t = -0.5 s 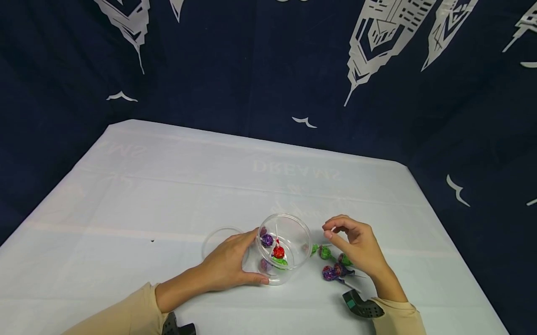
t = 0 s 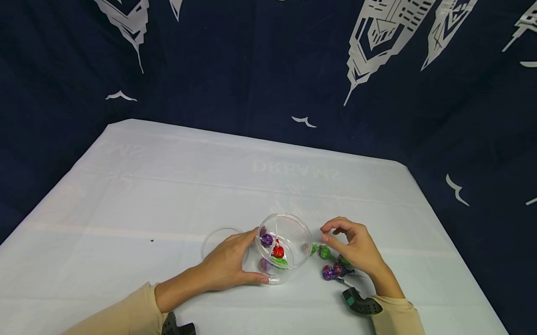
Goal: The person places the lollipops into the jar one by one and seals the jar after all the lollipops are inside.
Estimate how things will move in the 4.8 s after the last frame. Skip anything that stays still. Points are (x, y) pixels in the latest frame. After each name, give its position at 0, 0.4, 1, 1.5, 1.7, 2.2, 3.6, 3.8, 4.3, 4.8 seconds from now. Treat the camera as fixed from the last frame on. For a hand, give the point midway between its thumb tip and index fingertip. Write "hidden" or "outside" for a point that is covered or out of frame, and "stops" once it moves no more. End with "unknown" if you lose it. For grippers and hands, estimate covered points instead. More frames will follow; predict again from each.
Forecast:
green lollipop: (308, 248) (308, 248) (308, 248) (308, 248) (308, 248) (308, 248) (316, 226) (317, 224) (319, 221) (315, 220)
right hand: (328, 234) (329, 233) (330, 242) (330, 246) (330, 246) (329, 246) (337, 230) (338, 228) (342, 224) (340, 222)

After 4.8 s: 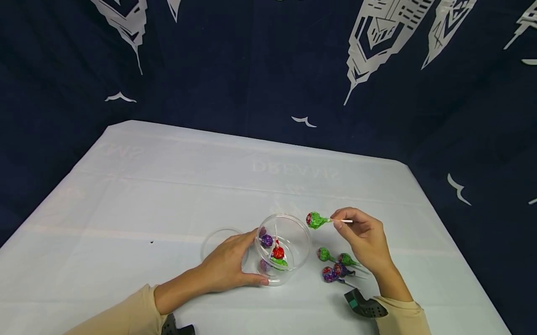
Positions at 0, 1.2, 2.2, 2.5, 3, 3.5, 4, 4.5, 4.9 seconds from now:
green lollipop: (315, 221) (288, 251) stops
right hand: (340, 223) (324, 223) (336, 233) (339, 235) (346, 237) (356, 245) (360, 252) (363, 260) (364, 267)

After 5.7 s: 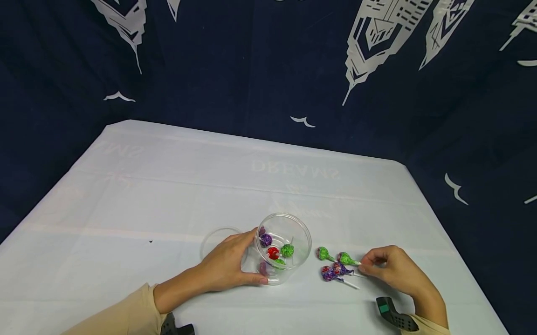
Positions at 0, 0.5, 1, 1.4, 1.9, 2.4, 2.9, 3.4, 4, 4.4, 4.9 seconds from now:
green lollipop: (344, 259) (346, 249) (340, 239) (332, 240) (332, 234) (324, 227) (301, 231) (288, 262) stops
right hand: (365, 269) (365, 257) (360, 249) (353, 249) (355, 242) (348, 233) (326, 231) (329, 230) (335, 233) (340, 235) (345, 242)

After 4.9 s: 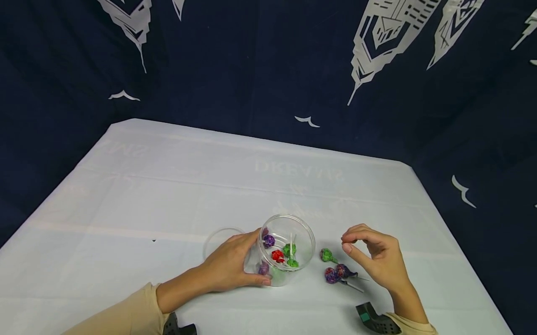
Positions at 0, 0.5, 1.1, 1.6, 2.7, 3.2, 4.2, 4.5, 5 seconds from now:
purple lollipop: (342, 271) (342, 271) (342, 271) (342, 271) (341, 270) (342, 270) (339, 267) (339, 266) (343, 260)
right hand: (349, 244) (354, 251) (360, 263) (361, 276) (363, 282) (364, 286) (362, 279) (364, 276) (367, 271)

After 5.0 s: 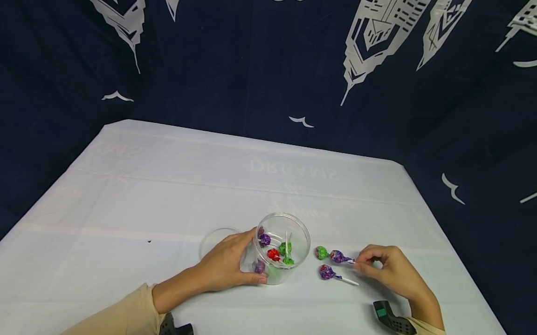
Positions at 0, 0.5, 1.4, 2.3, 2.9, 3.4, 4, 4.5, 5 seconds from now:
purple lollipop: (337, 257) (337, 250) (338, 237) (325, 229) (305, 231) (280, 251) stops
right hand: (361, 267) (360, 260) (363, 249) (352, 238) (333, 232) (326, 232) (330, 234) (339, 241) (345, 245)

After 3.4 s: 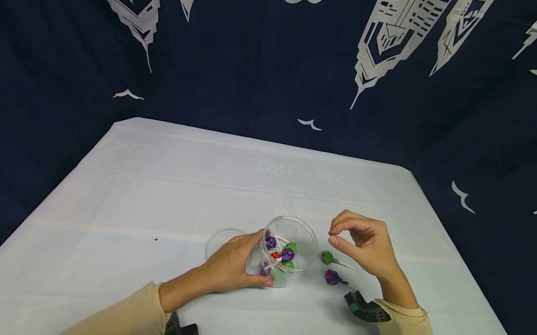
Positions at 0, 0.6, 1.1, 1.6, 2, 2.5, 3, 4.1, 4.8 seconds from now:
right hand: (335, 237) (339, 239) (348, 246) (354, 250) (355, 252) (355, 252) (352, 253) (345, 265) (346, 266)

